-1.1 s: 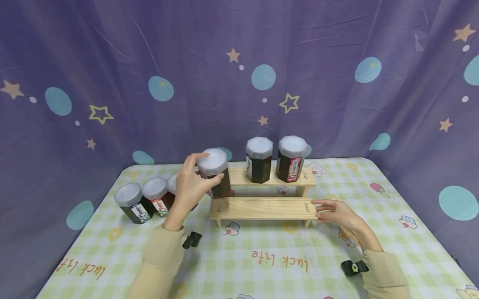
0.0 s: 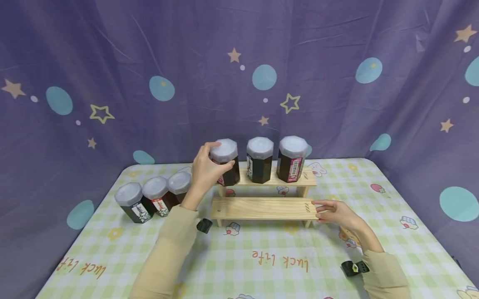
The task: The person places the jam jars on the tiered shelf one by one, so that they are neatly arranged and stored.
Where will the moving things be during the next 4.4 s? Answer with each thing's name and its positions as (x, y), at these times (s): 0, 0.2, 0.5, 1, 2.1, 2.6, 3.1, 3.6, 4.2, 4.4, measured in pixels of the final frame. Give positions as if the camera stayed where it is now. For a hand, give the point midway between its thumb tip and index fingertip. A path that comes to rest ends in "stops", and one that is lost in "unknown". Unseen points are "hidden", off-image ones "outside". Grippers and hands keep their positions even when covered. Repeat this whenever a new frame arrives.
left hand: (221, 152) (223, 151) (225, 150) (228, 150) (219, 155) (212, 168) (188, 181) (156, 190) (135, 195) (131, 196)

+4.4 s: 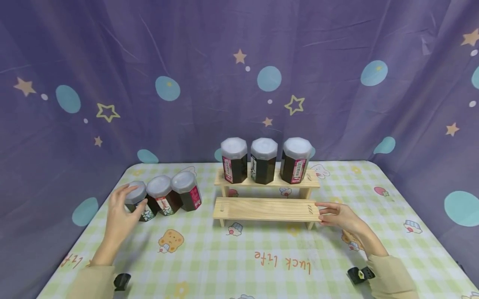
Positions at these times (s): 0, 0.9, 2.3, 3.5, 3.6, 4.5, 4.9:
dark jam jar with blue-white label: (140, 202) (140, 202) (139, 202) (140, 209) (141, 210) (159, 212) (174, 210)
left hand: (135, 195) (129, 194) (132, 194) (132, 202) (132, 203) (151, 207) (166, 206)

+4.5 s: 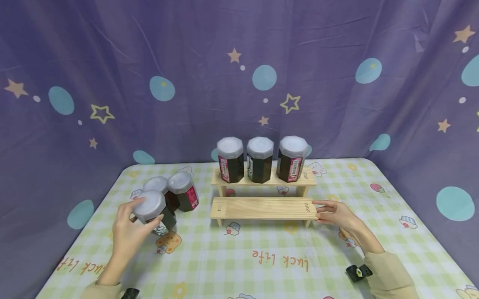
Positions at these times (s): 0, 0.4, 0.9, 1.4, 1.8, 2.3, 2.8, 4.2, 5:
dark jam jar with blue-white label: (155, 213) (170, 211) (192, 206) (216, 201) (234, 198) (253, 195) (267, 194) (294, 195) (296, 195)
left hand: (147, 208) (162, 207) (186, 202) (212, 196) (230, 193) (250, 190) (265, 188) (293, 188) (293, 189)

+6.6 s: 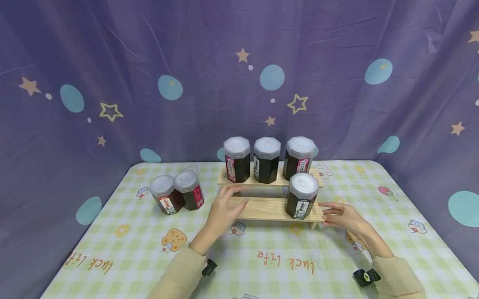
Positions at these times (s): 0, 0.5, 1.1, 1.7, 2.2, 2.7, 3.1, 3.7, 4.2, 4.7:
left hand: (241, 195) (217, 196) (194, 198) (174, 194) (163, 190) stops

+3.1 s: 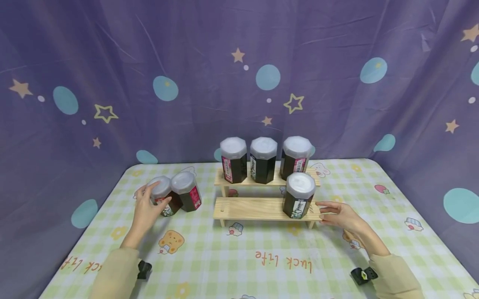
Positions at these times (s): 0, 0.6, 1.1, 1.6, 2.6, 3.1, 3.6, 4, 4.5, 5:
red jam jar with red-white label: (164, 196) (164, 196) (164, 196) (164, 196) (162, 204) (166, 210) (175, 212) (185, 212) (198, 208) (215, 203)
left hand: (159, 191) (159, 190) (159, 190) (158, 190) (156, 198) (161, 204) (171, 207) (180, 205) (193, 202) (212, 197)

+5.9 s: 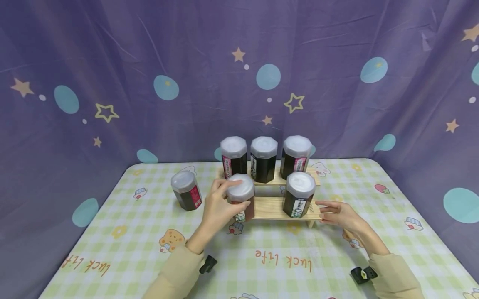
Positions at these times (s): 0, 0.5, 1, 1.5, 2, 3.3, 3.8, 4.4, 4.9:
red jam jar with red-white label: (241, 198) (250, 197) (258, 195) (263, 195) (267, 194) stops
left hand: (239, 193) (249, 191) (257, 189) (264, 189) (267, 188) (255, 191) (237, 193) (218, 192) (203, 191)

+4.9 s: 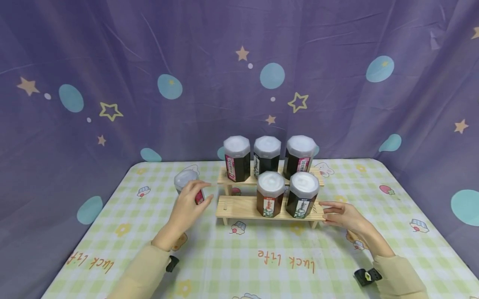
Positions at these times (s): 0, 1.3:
left hand: (206, 191) (186, 184)

